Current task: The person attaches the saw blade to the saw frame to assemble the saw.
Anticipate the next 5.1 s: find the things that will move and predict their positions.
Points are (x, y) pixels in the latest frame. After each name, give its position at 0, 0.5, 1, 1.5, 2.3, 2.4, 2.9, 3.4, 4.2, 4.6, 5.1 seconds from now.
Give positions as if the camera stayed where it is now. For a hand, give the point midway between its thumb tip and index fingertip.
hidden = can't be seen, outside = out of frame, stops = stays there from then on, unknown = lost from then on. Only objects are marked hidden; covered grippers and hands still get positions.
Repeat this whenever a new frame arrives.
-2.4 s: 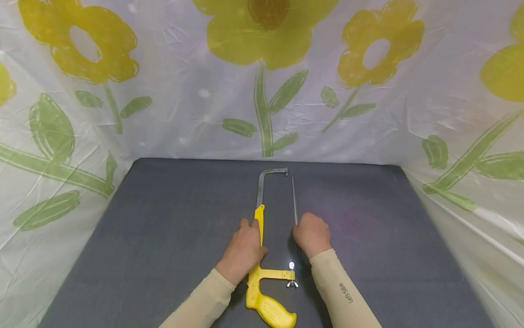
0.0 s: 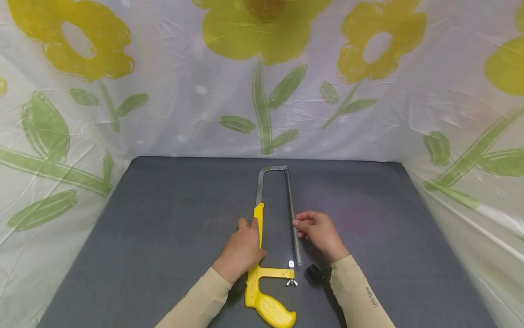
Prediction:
right hand: (289, 221) (287, 220) (286, 221) (285, 223) (293, 253) (293, 267) (287, 285) stops

